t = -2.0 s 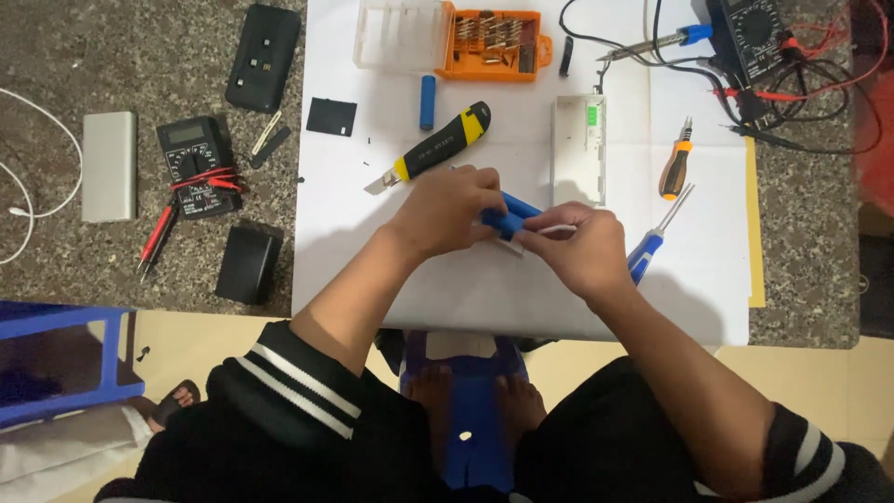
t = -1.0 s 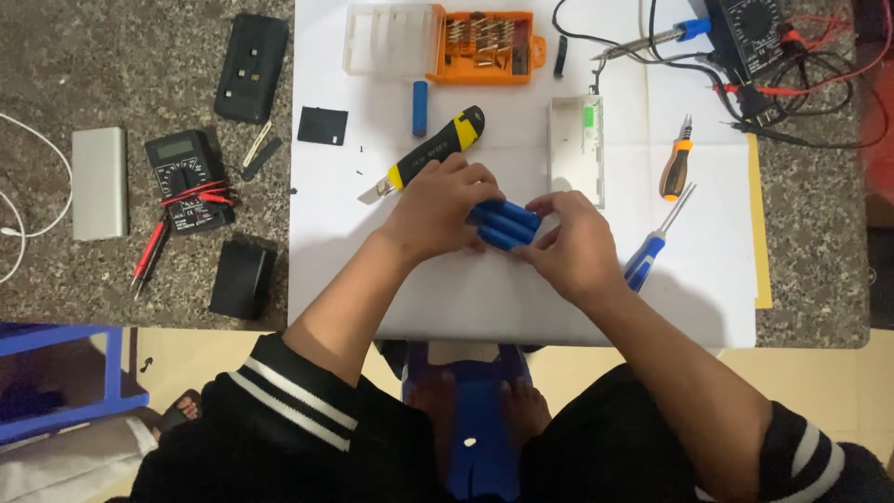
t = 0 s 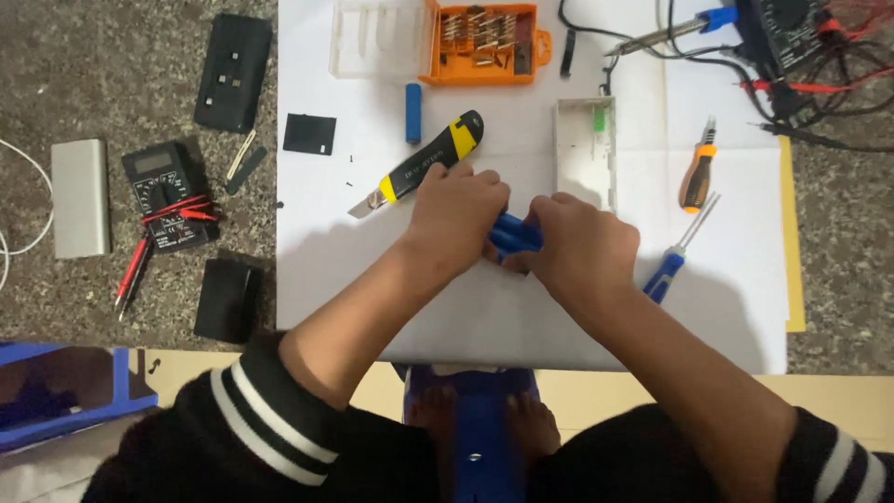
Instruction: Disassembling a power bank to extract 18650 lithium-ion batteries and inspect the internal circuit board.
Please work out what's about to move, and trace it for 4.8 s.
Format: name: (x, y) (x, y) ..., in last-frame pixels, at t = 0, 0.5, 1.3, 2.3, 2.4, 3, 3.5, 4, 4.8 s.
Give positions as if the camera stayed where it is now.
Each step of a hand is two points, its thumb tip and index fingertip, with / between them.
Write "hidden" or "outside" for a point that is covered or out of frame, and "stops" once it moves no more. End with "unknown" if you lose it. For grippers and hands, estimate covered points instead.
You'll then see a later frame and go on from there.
blue battery pack with circuit board on white base: (506, 233) (515, 238) (487, 223) (486, 234) (478, 234) (475, 227) (503, 222) (508, 231) (504, 241)
left hand: (494, 260)/(496, 212) (511, 268)/(526, 214) (566, 222)/(540, 158) (433, 212)/(428, 190) (444, 227)/(432, 196) (440, 229)/(430, 200) (471, 224)/(452, 191) (484, 234)/(478, 197) (481, 225)/(466, 182)
right hand: (517, 264)/(530, 231) (535, 263)/(556, 230) (642, 157)/(634, 142) (532, 225)/(547, 176) (492, 253)/(496, 198) (476, 266)/(484, 196) (484, 253)/(516, 188) (478, 255)/(513, 210) (469, 272)/(501, 199)

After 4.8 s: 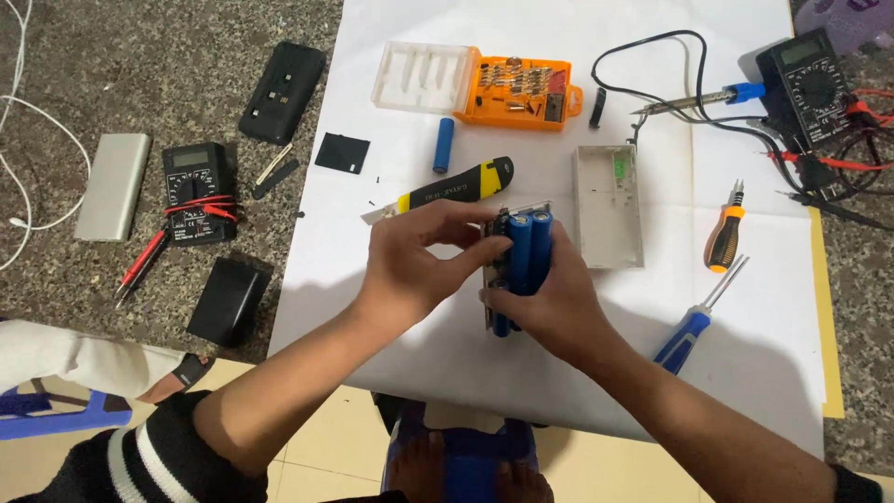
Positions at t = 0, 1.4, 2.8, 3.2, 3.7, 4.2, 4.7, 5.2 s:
white power bank casing cover: (609, 207) (609, 207) (615, 191) (560, 220) (513, 261) (509, 262) (510, 262) (518, 257)
left hand: (498, 245)/(489, 202) (461, 279)/(450, 283) (498, 293)/(471, 212) (487, 293)/(462, 218) (486, 303)/(451, 208) (485, 293)/(455, 207) (483, 289)/(465, 212) (476, 287)/(474, 217)
right hand: (478, 298)/(520, 230) (598, 230)/(693, 180) (624, 223)/(594, 193) (557, 249)/(580, 197) (517, 295)/(530, 231) (514, 297)/(519, 232) (524, 302)/(520, 232) (540, 303)/(541, 225)

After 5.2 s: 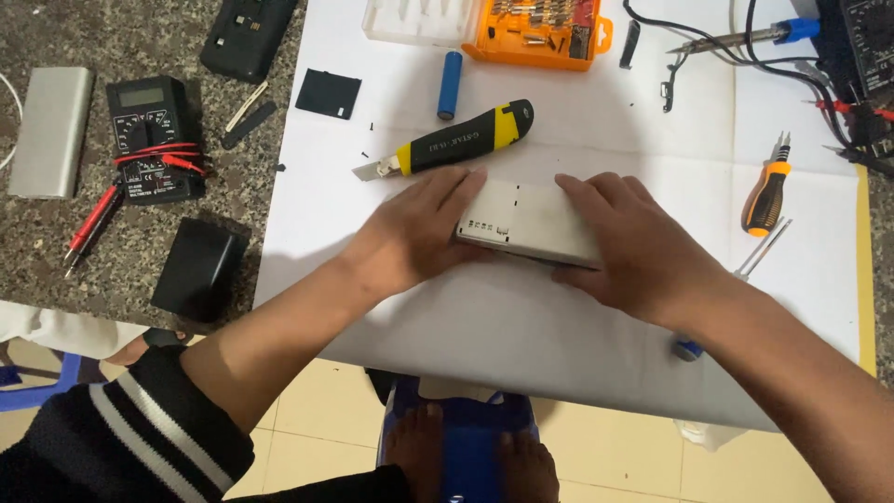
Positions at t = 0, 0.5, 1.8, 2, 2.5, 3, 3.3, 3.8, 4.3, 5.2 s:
blue battery pack with circuit board on white base: hidden hidden (573, 239) (576, 209) (596, 209) (590, 223) (591, 223) (629, 218) (649, 232) (667, 257)
white power bank casing cover: (534, 221) (549, 228) (579, 200) (580, 165) (595, 166) (599, 170) (596, 179) (646, 175) (663, 179) (676, 188)
left hand: (485, 255)/(484, 174) (541, 258)/(571, 212) (539, 264)/(586, 187) (522, 251)/(550, 145) (549, 241)/(585, 135) (560, 177)/(584, 144) (561, 182)/(586, 153) (561, 266)/(611, 141) (602, 268)/(666, 149) (615, 230)/(659, 142)
right hand: (558, 272)/(561, 184) (550, 279)/(564, 191) (586, 288)/(620, 212) (606, 265)/(648, 197) (653, 173)/(672, 102) (623, 210)/(664, 121) (652, 191)/(662, 137) (740, 164)/(681, 137) (802, 141)/(668, 127) (881, 118)/(713, 145)

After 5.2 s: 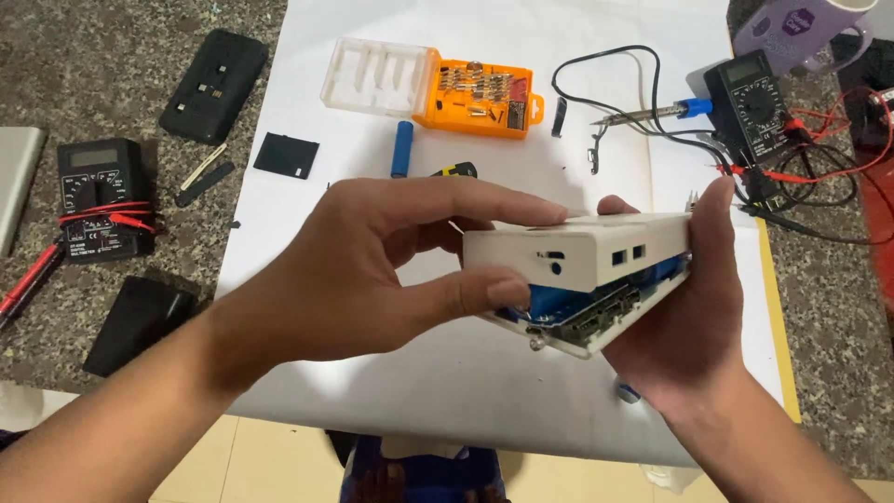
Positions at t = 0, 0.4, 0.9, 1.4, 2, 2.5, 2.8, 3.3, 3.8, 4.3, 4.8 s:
blue battery pack with circuit board on white base: (587, 307) (555, 316) (571, 298) (555, 338) (474, 345) stops
white power bank casing cover: (580, 249) (557, 252) (503, 218) (487, 224) (467, 211) stops
left hand: (517, 291)/(548, 216) (496, 242)/(517, 187) (494, 268)/(500, 238) (470, 243)/(496, 241) (474, 347)/(465, 271) (487, 354)/(486, 277) (486, 348)/(488, 277) (462, 326)/(494, 278) (470, 338)/(493, 281) (466, 322)/(506, 276) (465, 303)/(519, 276)
right hand: (732, 191)/(613, 210) (618, 251)/(589, 207) (590, 274)/(604, 245) (565, 342)/(597, 319) (463, 404)/(511, 363) (460, 436)/(510, 347) (457, 436)/(507, 350) (461, 438)/(508, 351) stops

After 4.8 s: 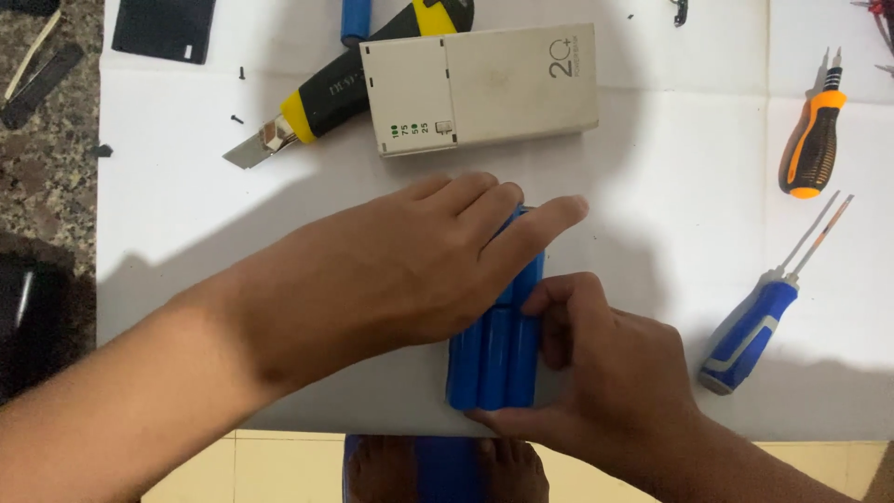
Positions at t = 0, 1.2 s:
left hand: (482, 250)/(573, 203) (493, 281)/(535, 201)

